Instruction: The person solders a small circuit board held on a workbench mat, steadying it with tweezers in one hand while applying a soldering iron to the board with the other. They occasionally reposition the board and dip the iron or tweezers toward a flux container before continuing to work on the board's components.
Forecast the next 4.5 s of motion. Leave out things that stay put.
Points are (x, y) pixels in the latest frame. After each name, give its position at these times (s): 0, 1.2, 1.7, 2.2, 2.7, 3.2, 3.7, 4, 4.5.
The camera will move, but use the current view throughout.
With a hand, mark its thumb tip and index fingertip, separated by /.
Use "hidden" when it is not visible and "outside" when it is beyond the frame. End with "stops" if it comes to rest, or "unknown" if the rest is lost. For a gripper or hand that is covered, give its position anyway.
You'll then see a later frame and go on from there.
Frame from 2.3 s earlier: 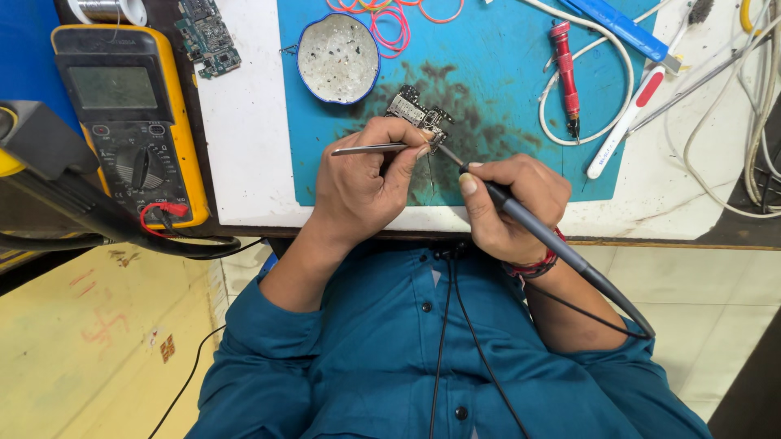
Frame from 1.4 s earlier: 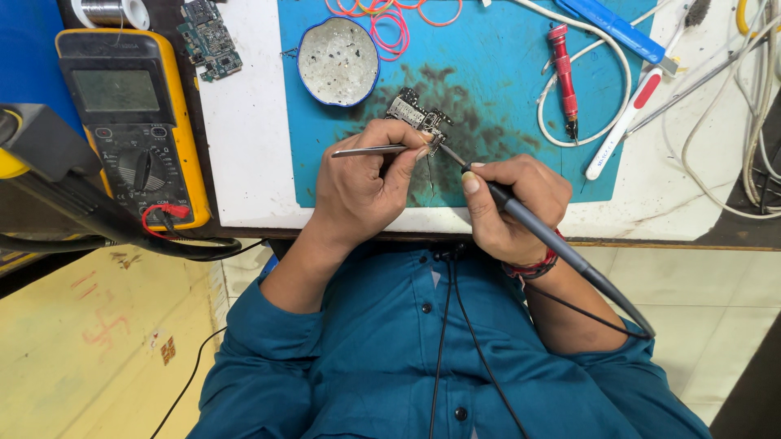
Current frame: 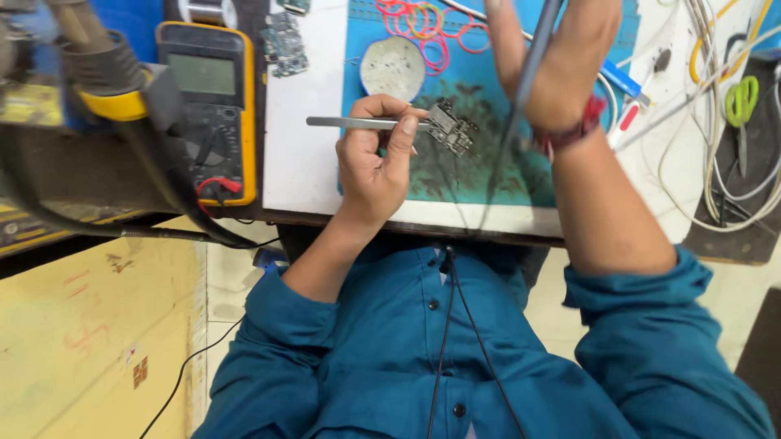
grey soldering iron: (537, 51) (546, 192) (531, 186) (534, 184) (494, 166) (533, 181) (550, 200) stops
metal tweezers: (366, 123) hidden (409, 14) outside (360, 163) (399, 120) (412, 124) stops
right hand: (502, 7)/outside (499, 170)/(539, 138) (490, 169)/(524, 138) (495, 166)/(527, 137) (469, 147)/(485, 111) (505, 142)/(526, 123) (495, 155)/(505, 150) (489, 156)/(498, 150) (490, 155)/(498, 150)

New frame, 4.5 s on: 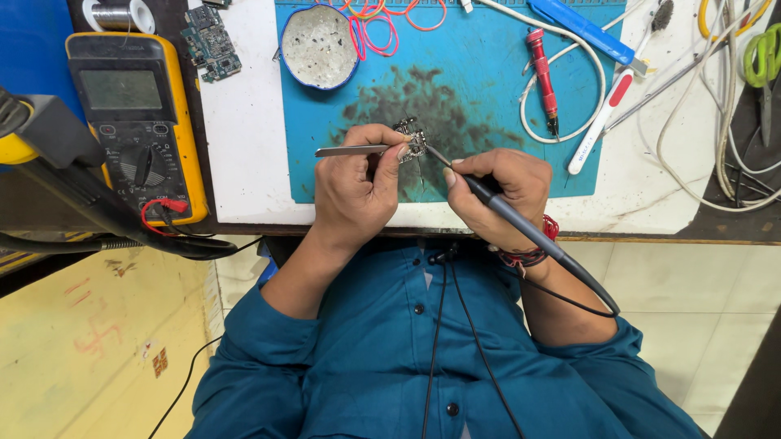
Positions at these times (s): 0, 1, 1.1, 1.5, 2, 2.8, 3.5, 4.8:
grey soldering iron: (516, 221) (519, 224) (516, 221) (530, 210) (527, 216) (523, 216) stops

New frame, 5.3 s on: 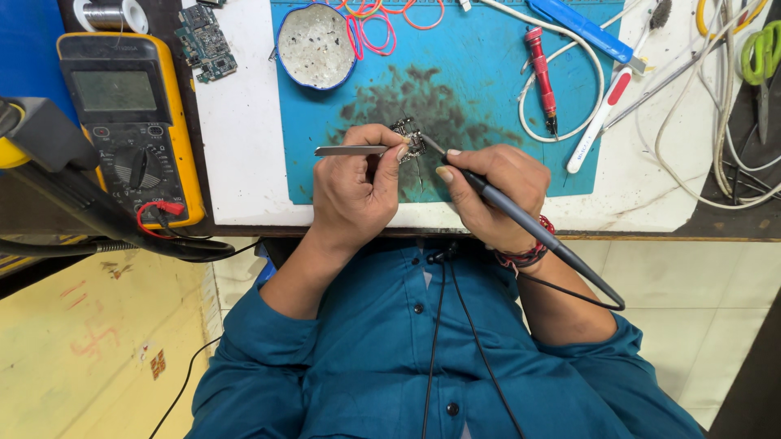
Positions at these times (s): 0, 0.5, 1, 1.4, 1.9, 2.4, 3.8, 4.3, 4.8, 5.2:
grey soldering iron: (519, 216) (520, 212) (456, 180) (439, 179) (501, 179) (522, 227) (519, 222) stops
metal tweezers: (361, 150) (362, 148) (339, 157) (308, 157) (357, 149) (364, 148) stops
small black circuit board with silver shield: (405, 139) (407, 137) (401, 143) (402, 131) (410, 122) stops
left hand: (402, 144)/(398, 140) (403, 143)/(398, 138) (380, 145)/(373, 138) (342, 147)/(326, 138) (397, 142)/(389, 130) (407, 141)/(400, 134) stops
right hand: (440, 167)/(456, 155) (446, 163)/(459, 151) (425, 167)/(426, 117) (407, 152)/(423, 106) (466, 138)/(484, 112) (461, 175)/(470, 173) (460, 173)/(469, 169) stops

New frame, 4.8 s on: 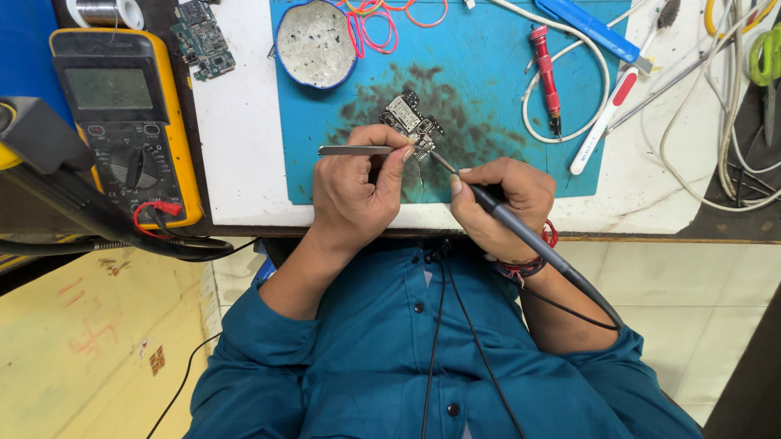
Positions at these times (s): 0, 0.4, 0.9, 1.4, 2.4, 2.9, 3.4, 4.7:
right hand: (457, 181)/(467, 175) (456, 183)/(466, 177) (454, 184)/(463, 180) (453, 184)/(462, 180) (450, 188)/(458, 184) (450, 188)/(460, 183) (455, 180)/(465, 177) (465, 169)/(485, 163)

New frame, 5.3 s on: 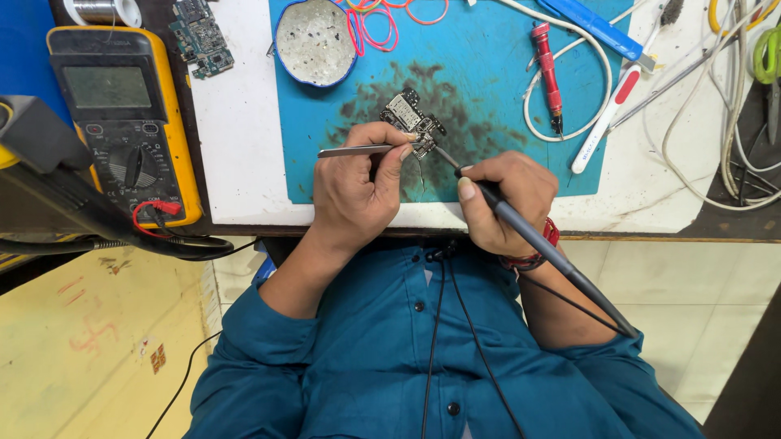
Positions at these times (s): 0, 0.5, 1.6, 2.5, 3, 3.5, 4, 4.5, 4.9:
grey soldering iron: (527, 232) (525, 232) (527, 232) (525, 231) (524, 230) (535, 216) (539, 225) stops
right hand: (466, 179)/(474, 173) (463, 176)/(471, 175) (464, 176)/(474, 175) (463, 174)/(469, 171) (464, 175)/(469, 170) (466, 173)/(486, 157) (460, 172)/(474, 167) stops

